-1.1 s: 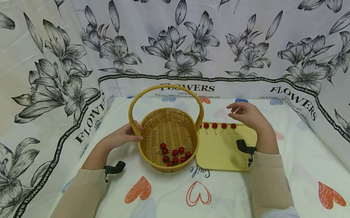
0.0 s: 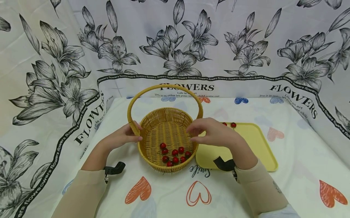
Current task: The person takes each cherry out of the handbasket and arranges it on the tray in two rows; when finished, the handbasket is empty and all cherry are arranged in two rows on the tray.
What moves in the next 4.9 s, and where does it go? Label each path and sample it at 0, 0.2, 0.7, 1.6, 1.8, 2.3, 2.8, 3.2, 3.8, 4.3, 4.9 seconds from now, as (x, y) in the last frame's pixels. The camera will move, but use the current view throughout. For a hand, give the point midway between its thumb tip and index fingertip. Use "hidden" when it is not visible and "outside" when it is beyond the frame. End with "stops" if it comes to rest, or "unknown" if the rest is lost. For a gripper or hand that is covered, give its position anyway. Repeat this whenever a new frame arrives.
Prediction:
red cherry: (181, 150) (181, 150) (181, 150) (177, 138) (180, 134) (202, 121) (225, 110) (242, 110) (244, 121) (243, 125) (243, 125)
right hand: (184, 138) (177, 144) (175, 151) (172, 141) (176, 137) (199, 122) (223, 111) (238, 109) (240, 121) (240, 125) (242, 114)

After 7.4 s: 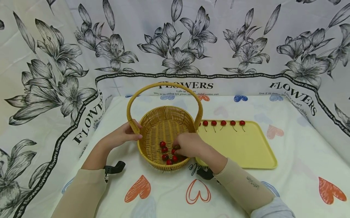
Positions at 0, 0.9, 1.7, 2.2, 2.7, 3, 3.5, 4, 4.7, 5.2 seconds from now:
red cherry: (174, 151) (179, 137) (216, 113) (249, 105) (255, 118) (253, 123) stops
right hand: (170, 153) (174, 139) (214, 114) (246, 106) (252, 118) (250, 122) (250, 121) (244, 105) (226, 106) (198, 123)

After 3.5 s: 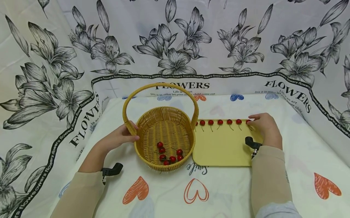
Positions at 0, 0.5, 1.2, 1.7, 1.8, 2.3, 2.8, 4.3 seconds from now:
red cherry: (179, 152) (179, 152) (179, 152) (179, 152) (179, 152) (179, 152) hidden (181, 135)
right hand: (246, 120) (240, 104) (222, 105) (194, 123) (187, 128) (173, 143) (174, 153) (177, 136)

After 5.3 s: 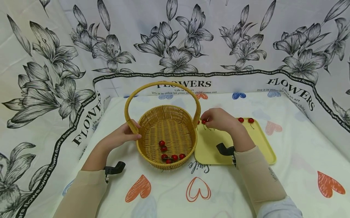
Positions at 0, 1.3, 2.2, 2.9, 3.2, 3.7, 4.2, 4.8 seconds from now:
red cherry: (204, 122) (198, 129) stops
red cherry: (162, 144) (162, 144) (162, 144) (162, 144) (162, 145) (167, 147) (173, 142) (189, 127)
right hand: (201, 124) (197, 122) (188, 128) (160, 142) (160, 147) (163, 148) (167, 146) (186, 130)

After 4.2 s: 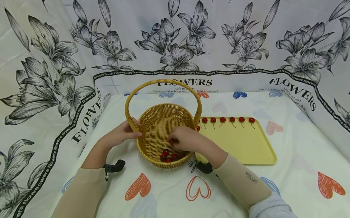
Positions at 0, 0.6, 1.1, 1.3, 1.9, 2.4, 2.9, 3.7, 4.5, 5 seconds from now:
red cherry: (173, 141) (190, 125) (212, 113) (212, 117) (206, 124) (206, 127) stops
right hand: (167, 144) (186, 129) (206, 116) (206, 120) (202, 126) (203, 128) (204, 124) (200, 120) (193, 122) (194, 121)

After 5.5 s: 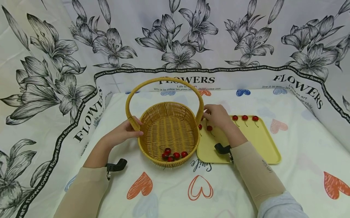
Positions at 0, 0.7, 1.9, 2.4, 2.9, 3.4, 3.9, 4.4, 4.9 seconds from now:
red cherry: (167, 151) (167, 151) (170, 149) (173, 143) (176, 130) (207, 116) (218, 120) (217, 125) (218, 126)
right hand: (198, 113) (215, 101) (164, 150) (167, 146) (169, 133) (203, 118) (214, 122) (213, 128) (214, 126)

